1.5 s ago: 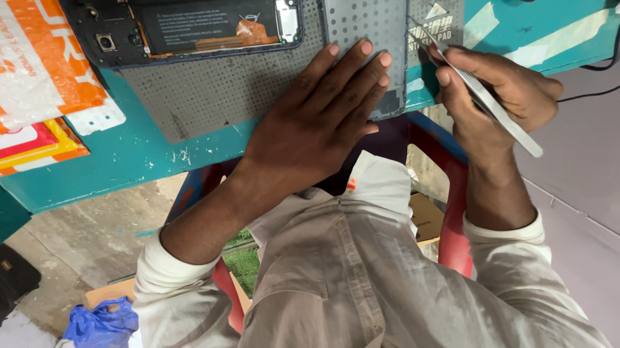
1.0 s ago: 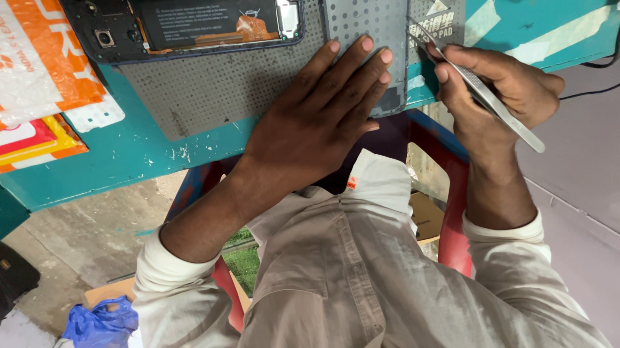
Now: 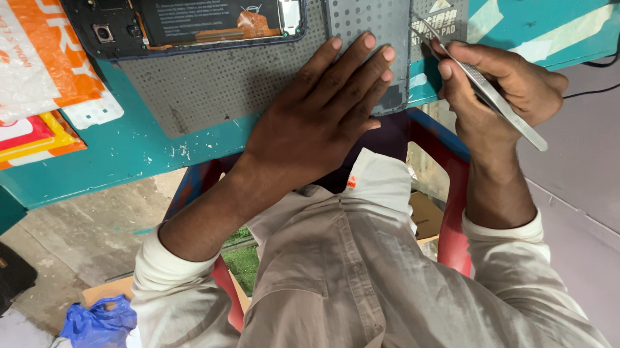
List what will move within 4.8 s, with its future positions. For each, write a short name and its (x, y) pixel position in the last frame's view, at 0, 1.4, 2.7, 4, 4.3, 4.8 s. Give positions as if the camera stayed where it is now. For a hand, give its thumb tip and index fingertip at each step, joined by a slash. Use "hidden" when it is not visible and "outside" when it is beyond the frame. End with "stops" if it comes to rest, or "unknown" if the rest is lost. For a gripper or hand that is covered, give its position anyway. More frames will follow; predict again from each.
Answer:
metal tweezers: (484, 88) (485, 89) (481, 87) (479, 85) (495, 93) (467, 140)
gray phone back cover: (369, 29) (369, 30) (368, 29) (370, 30) (368, 31) (380, 38)
right hand: (445, 57)/(457, 48) (442, 57)/(459, 46) (446, 55)/(463, 47) (445, 56)/(462, 48) (457, 72)/(470, 56) (423, 138)/(431, 114)

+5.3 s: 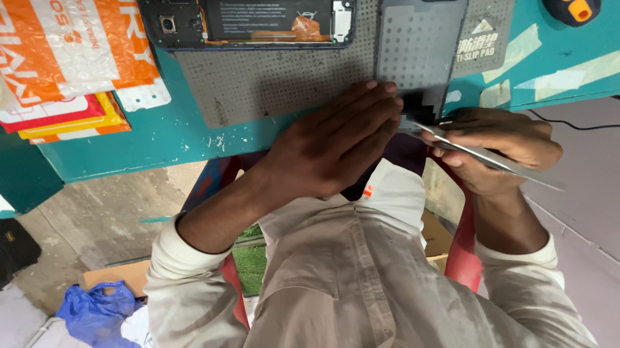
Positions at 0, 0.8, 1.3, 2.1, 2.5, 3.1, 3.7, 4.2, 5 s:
metal tweezers: (481, 156) (504, 79) (507, 63) (465, 87) (457, 64) (442, 79) (440, 77) (436, 79) (427, 89)
gray phone back cover: (418, 54) (414, 48) (430, 33) (427, 22) stops
left hand: (374, 131)/(392, 113) (359, 93)/(363, 95) (395, 128)/(388, 87) (376, 116)/(383, 82) (373, 118)/(384, 80) (370, 123)/(387, 83) (371, 120)/(380, 85) (372, 123)/(381, 88) (377, 117)/(381, 85)
right hand: (448, 154)/(453, 128) (476, 89)/(483, 50) (480, 86)/(480, 29) (434, 66)/(454, 50) (438, 48)/(464, 13) (416, 59)/(431, 35) (414, 54)/(426, 32) (410, 54)/(425, 32) (401, 73)/(415, 60)

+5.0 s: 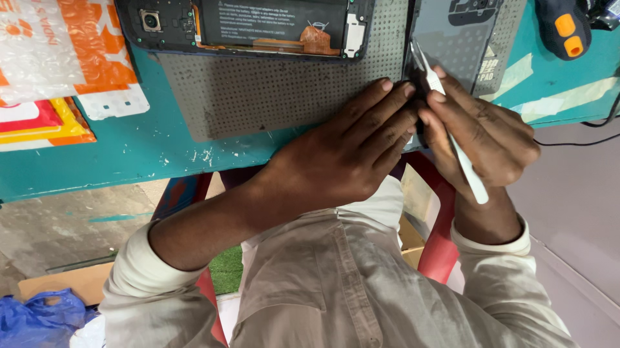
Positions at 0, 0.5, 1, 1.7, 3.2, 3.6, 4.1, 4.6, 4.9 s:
metal tweezers: (449, 124) (484, 113) (487, 104) (465, 111) (422, 118) (461, 118) (484, 100) (478, 103) (475, 99)
gray phone back cover: (453, 62) (450, 67) (445, 65) (445, 61) (446, 64) (446, 64) (444, 66) stops
left hand: (394, 145)/(400, 114) (390, 149)/(399, 118) (389, 149)/(401, 118) (400, 152)/(398, 96) (398, 150)/(377, 109) (399, 151)/(394, 100) (398, 152)/(398, 90) (399, 152)/(392, 22) (394, 151)/(389, 23)
right hand: (422, 104)/(439, 94) (460, 120)/(471, 87) (459, 100)/(471, 73) (429, 97)/(454, 75) (399, 129)/(399, 115) (425, 119)/(450, 95) (461, 102)/(474, 65) (453, 96)/(465, 66) (450, 95)/(464, 64)

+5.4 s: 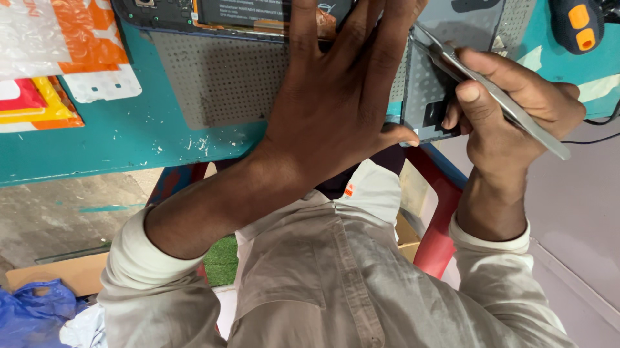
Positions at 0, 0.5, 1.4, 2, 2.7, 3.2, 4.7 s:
metal tweezers: (489, 90) (495, 89) (501, 86) (503, 83) (500, 86) (510, 81) (501, 86)
right hand: (462, 76)/(472, 54) (470, 75)/(477, 51) (482, 70)/(477, 55) (487, 76)/(484, 50) (483, 71)/(478, 52) (491, 72)/(487, 46) (479, 67)/(479, 48)

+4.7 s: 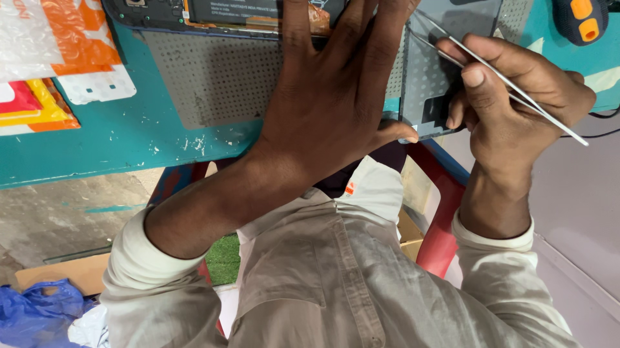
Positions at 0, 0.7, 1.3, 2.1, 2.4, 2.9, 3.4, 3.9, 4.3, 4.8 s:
metal tweezers: (498, 79) (501, 78) (499, 80) (516, 79) (521, 90) (527, 95) (521, 90) (520, 101) (515, 103) (502, 82)
left hand: (392, 143)/(390, 6) (394, 142)/(392, 5) (400, 143)/(390, 2) (399, 98)/(400, 1) (406, 80)/(405, 36) (389, 60)/(384, 65) (396, 69)/(399, 37) (384, 71)/(402, 61) (373, 75)/(390, 73) (372, 59)/(396, 9)
right hand: (475, 60)/(475, 42) (477, 61)/(478, 38) (468, 64)/(474, 40) (499, 73)/(490, 40) (517, 102)/(500, 52) (524, 108)/(497, 58) (525, 116)/(503, 53) (523, 129)/(494, 67) (525, 132)/(489, 71) (488, 100)/(486, 39)

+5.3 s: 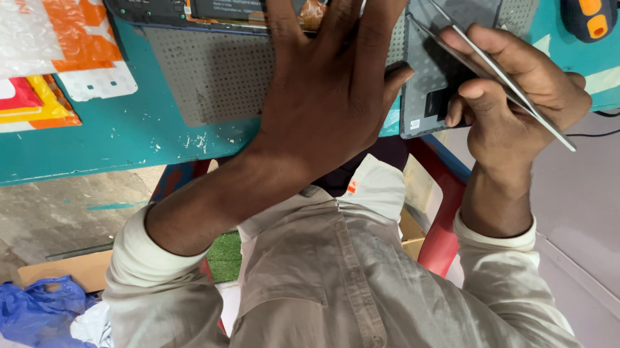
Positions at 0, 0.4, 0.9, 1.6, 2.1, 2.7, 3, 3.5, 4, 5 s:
metal tweezers: (494, 72) (493, 78) (497, 71) (497, 76) (502, 73) (496, 79) (495, 80) (507, 72) (503, 74) (511, 71)
right hand: (471, 78)/(478, 30) (464, 67)/(473, 37) (469, 64)/(476, 32) (469, 55)/(474, 35) (471, 66)/(480, 33) (463, 66)/(472, 36) (463, 73)/(470, 40) (485, 77)/(487, 32) (475, 59)/(480, 33) (485, 63)/(486, 32)

